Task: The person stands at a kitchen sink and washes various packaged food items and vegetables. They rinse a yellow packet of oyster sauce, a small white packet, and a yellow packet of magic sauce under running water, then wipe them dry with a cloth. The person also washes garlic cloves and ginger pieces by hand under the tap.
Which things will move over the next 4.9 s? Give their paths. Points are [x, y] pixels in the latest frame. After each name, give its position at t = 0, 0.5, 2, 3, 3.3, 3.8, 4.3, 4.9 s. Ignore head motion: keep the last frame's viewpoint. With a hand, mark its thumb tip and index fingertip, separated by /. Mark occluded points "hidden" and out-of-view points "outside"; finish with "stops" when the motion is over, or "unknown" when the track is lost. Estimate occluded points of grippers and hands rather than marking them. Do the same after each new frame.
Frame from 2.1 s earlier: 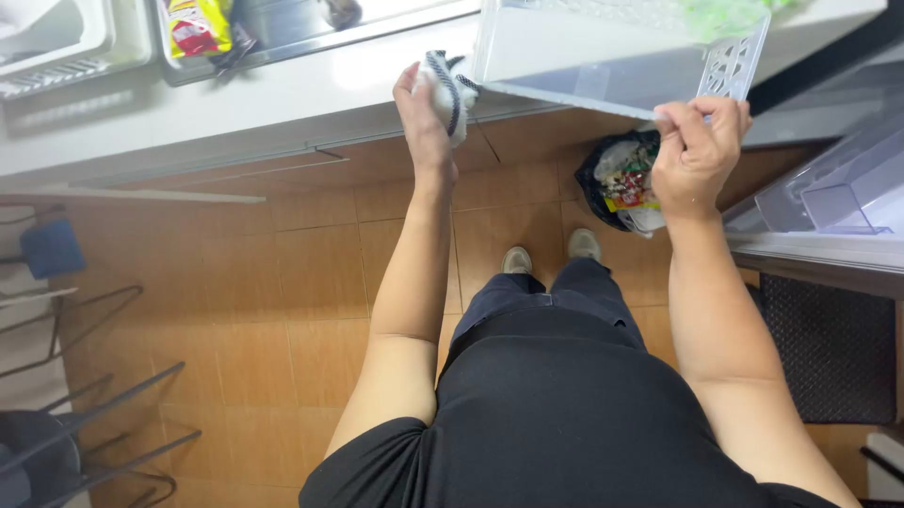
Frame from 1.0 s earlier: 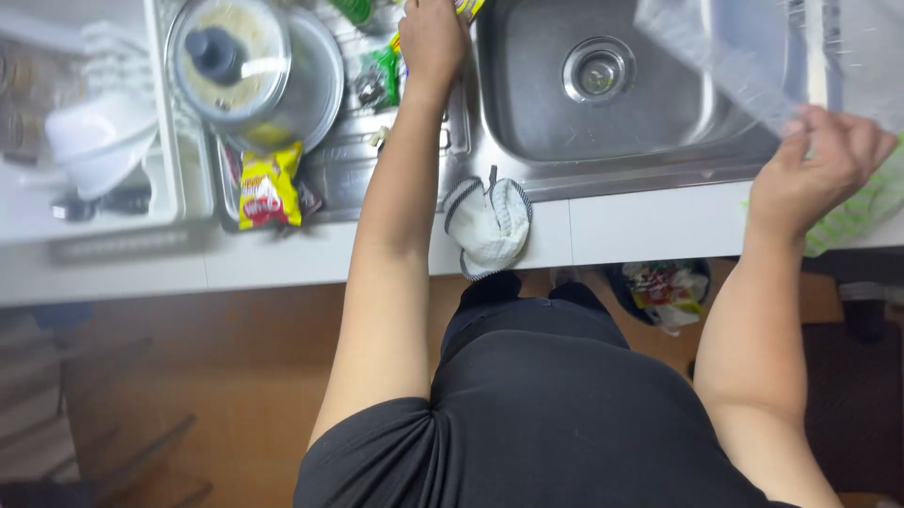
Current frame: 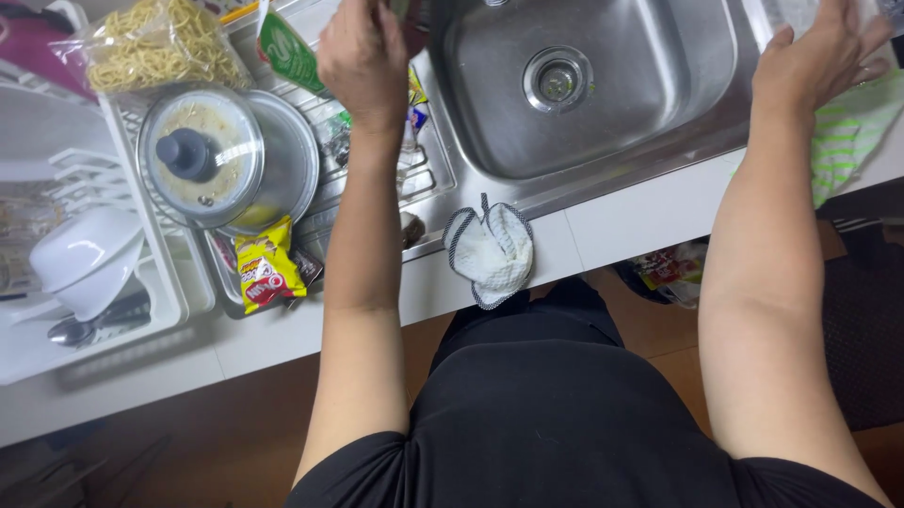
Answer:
clear plastic basket: [819, 28] [731, 19] stops
yellow oyster sauce pouch: [410, 25] [475, 66] [478, 107] [467, 130] [453, 123] [452, 123] [469, 139] [447, 90]
left hand: [381, 7]/[374, 8] [461, 47]/[462, 56] unknown
right hand: [805, 29]/outside [478, 102]/[480, 43] [475, 84]/[473, 70] [453, 87]/[450, 88] [438, 90]/[435, 83] [453, 108]/[449, 101] [460, 115]/[456, 110] [433, 62]/[434, 51]

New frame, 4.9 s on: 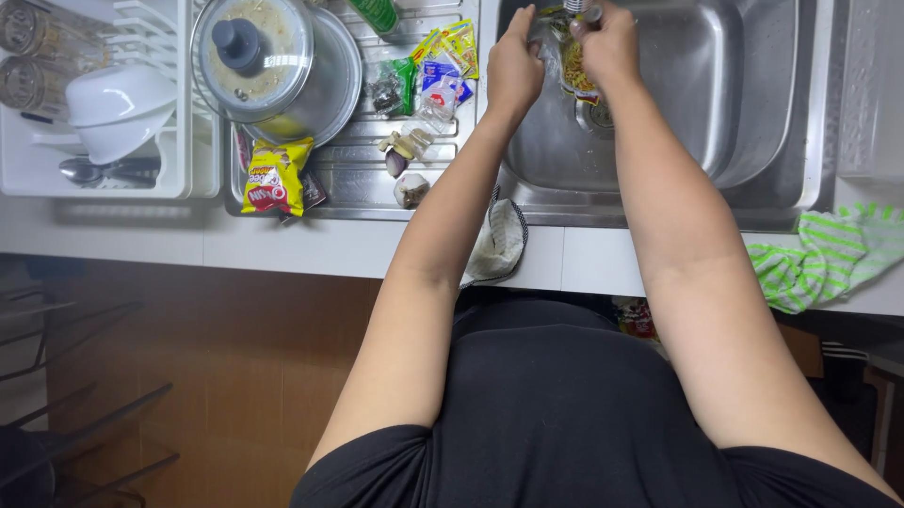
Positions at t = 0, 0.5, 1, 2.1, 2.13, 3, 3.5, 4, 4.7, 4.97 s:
white cloth with dark trim: [499, 240] [499, 240] [497, 257] [704, 109] [696, 105] [644, 54] [712, 137] [763, 129] [694, 137] [660, 108]
yellow oyster sauce pouch: [572, 59] [589, 128] [589, 130] hidden hidden [637, 126] [781, 38] [774, 48] [766, 61] [732, 46]
left hand: [534, 39]/outside [556, 87]/[543, 87] [516, 227]/[498, 204] [709, 84]/[736, 19] [711, 79]/[729, 14] [595, 45]/[645, 39] [701, 159]/[719, 99] [792, 135]/[820, 56] [693, 70]/[702, 57] [651, 55]/[640, 68]
right hand: [572, 26]/[578, 15] [589, 91]/[597, 81] [615, 94]/[619, 86] [719, 82]/[688, 45] [720, 85]/[689, 51] [607, 174]/[611, 138] [815, 31]/[808, 5] [774, 58]/[746, 16] [772, 52]/[728, 27] [822, 16]/outside

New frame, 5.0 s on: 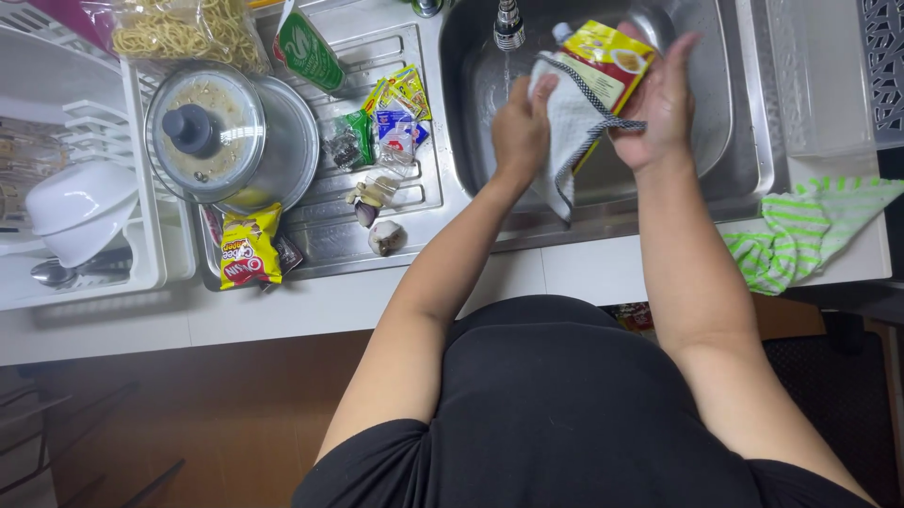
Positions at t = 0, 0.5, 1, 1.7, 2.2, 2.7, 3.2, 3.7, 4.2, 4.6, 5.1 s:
white cloth with dark trim: [569, 127] [576, 153] [627, 119] [607, 126] [576, 143] [546, 147] [454, 233] [481, 227] stops
yellow oyster sauce pouch: [607, 68] [623, 98] hidden hidden outside stops
blue and white Ajinomoto sachet: [394, 131] [394, 131] [394, 131] [394, 131] [394, 131] [394, 131] [394, 131] [369, 144] [396, 105] [516, 120] [583, 110]
blue and white Ajinomoto sachet: [418, 134] [418, 134] [418, 134] [418, 134] [418, 134] [418, 134] [418, 134] [418, 134] [418, 134] [397, 123] [510, 50]
left hand: [552, 83]/[549, 94] [567, 119]/[566, 105] [619, 81]/[634, 75] [607, 78]/[626, 78] [573, 122]/[584, 106] [405, 172]/[397, 154] [346, 192]/[318, 175] [336, 201]/[341, 198] [332, 156]/[327, 149] [373, 135]/[360, 110] [497, 43]/[500, 28]
right hand: [676, 30]/[617, 20] [642, 81]/[654, 64] outside outside [569, 133]/[575, 96] [510, 141]/[517, 128] [418, 248]/[413, 209] [358, 146]/[358, 122] [377, 120]/[383, 110] [503, 119]/[512, 114] [594, 103]/[603, 100]

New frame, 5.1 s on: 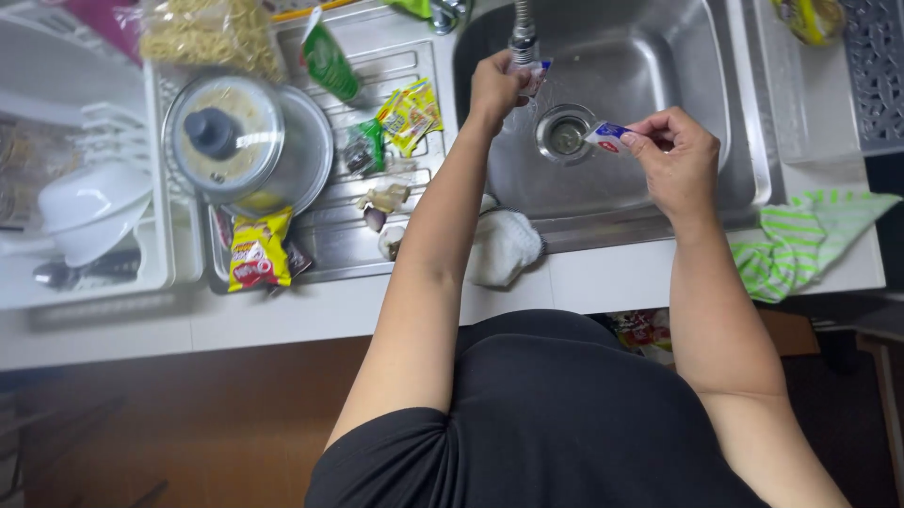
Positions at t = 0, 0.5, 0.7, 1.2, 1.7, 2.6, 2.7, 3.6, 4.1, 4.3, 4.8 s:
white cloth with dark trim: [501, 247] [501, 247] [501, 247] [501, 247] [501, 247] [501, 247] [501, 247] [505, 187] [505, 151] [527, 110] [588, 118]
blue and white Ajinomoto sachet: [607, 137] [649, 137] [645, 137] [656, 137] [684, 111] [566, 193] [569, 212] [613, 144] [621, 115] [599, 133] [626, 129]
blue and white Ajinomoto sachet: [531, 76] [556, 86] [565, 108] [579, 144] [587, 82] [542, 155] [539, 155] [596, 133] [605, 103] [585, 141] hidden
left hand: [526, 70]/[530, 56] [553, 78]/[560, 65] [565, 90]/[559, 86] [569, 134]/[583, 120] [588, 90]/[587, 82] [526, 166]/[526, 163] [531, 169]/[533, 168] [522, 149]/[480, 172] [484, 60]/[525, 55] [505, 67]/[554, 53] [596, 97]/[610, 87]
right hand: [628, 132]/[638, 130] [674, 129]/[685, 127] [672, 124]/[682, 123] [681, 127]/[687, 125] [710, 115]/[721, 111] [587, 208]/[589, 198] [576, 207]/[578, 199] [642, 140]/[651, 138] [657, 103]/[666, 95] [631, 106]/[638, 99] [610, 92]/[613, 100]

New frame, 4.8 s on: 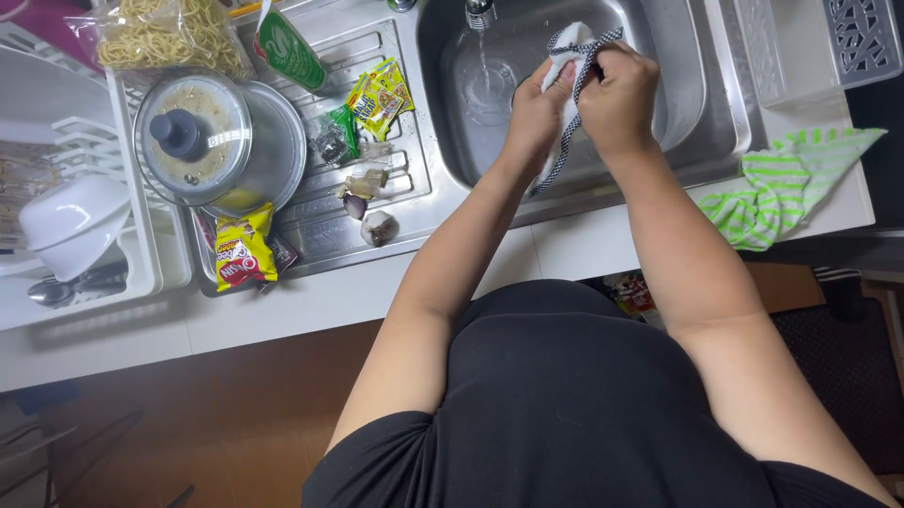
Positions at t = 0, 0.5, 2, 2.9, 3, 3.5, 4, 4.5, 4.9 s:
white cloth with dark trim: [568, 92] [609, 130] [728, 111] [665, 130] [666, 129] [692, 130] [707, 128] [652, 105] [458, 193]
blue and white Ajinomoto sachet: [609, 98] [636, 89] [807, 56] [804, 42] [788, 53] [791, 82] [791, 75] stops
blue and white Ajinomoto sachet: hidden hidden [786, 79] [805, 52] [795, 60] [787, 85] [788, 79] [790, 72] [790, 72]
left hand: [572, 69]/[586, 57] [612, 71]/[629, 87] [749, 80]/[770, 58] [678, 91]/[680, 79] [675, 92]/[678, 82] [709, 92]/[708, 82] [741, 76]/[737, 75] [637, 68]/[657, 64] [410, 118]/[402, 136]
right hand: [586, 62]/[590, 70] [662, 54]/[661, 54] [858, 21]/[870, 20] [845, 31]/[841, 26] [834, 42]/[829, 35] [845, 69]/[830, 63] [838, 91]/[825, 70] [648, 115]/[716, 32] [469, 198]/[453, 162]

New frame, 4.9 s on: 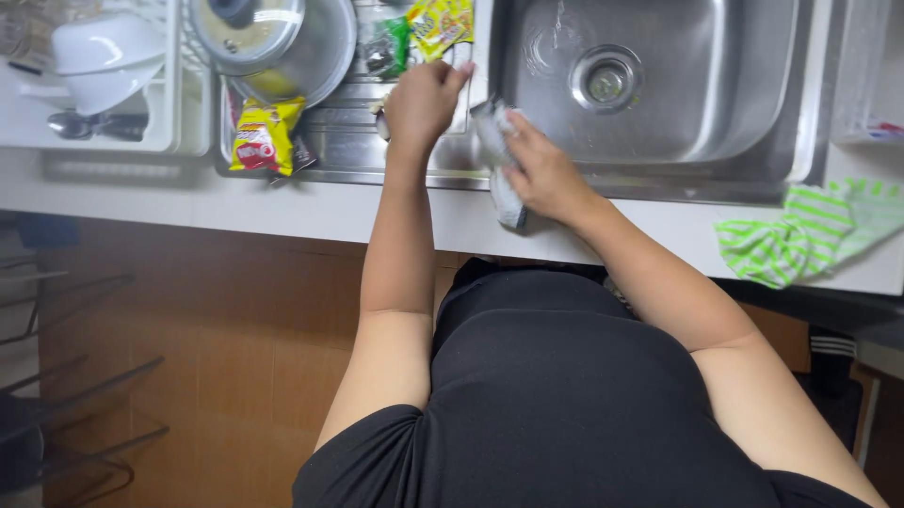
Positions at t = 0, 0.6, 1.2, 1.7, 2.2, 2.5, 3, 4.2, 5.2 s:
white cloth with dark trim: [499, 162] [502, 183] [502, 183] [502, 183] [502, 183] [502, 183] [502, 183] [709, 62] [658, 79]
yellow Magic Sarap sachet: [441, 24] [441, 25] [496, 34] [577, 15] [586, 30] [612, 24] [598, 33] [681, 25] [635, 82]
left hand: [475, 67]/[460, 84] [431, 54]/outside [489, 18]/outside [571, 23]/[570, 20] [556, 56]/[543, 54] [584, 53]/[585, 35] [572, 44]/[563, 49] [653, 95]/[673, 63] [602, 7]/[642, 23]
right hand: [508, 171]/[503, 129] [482, 106]/[486, 81] [496, 19]/[492, 9] outside [570, 10]/[583, 2] [603, 11]/[613, 0] [532, 155]/[566, 155] [733, 28]/[696, 16] [684, 42]/[621, 47]

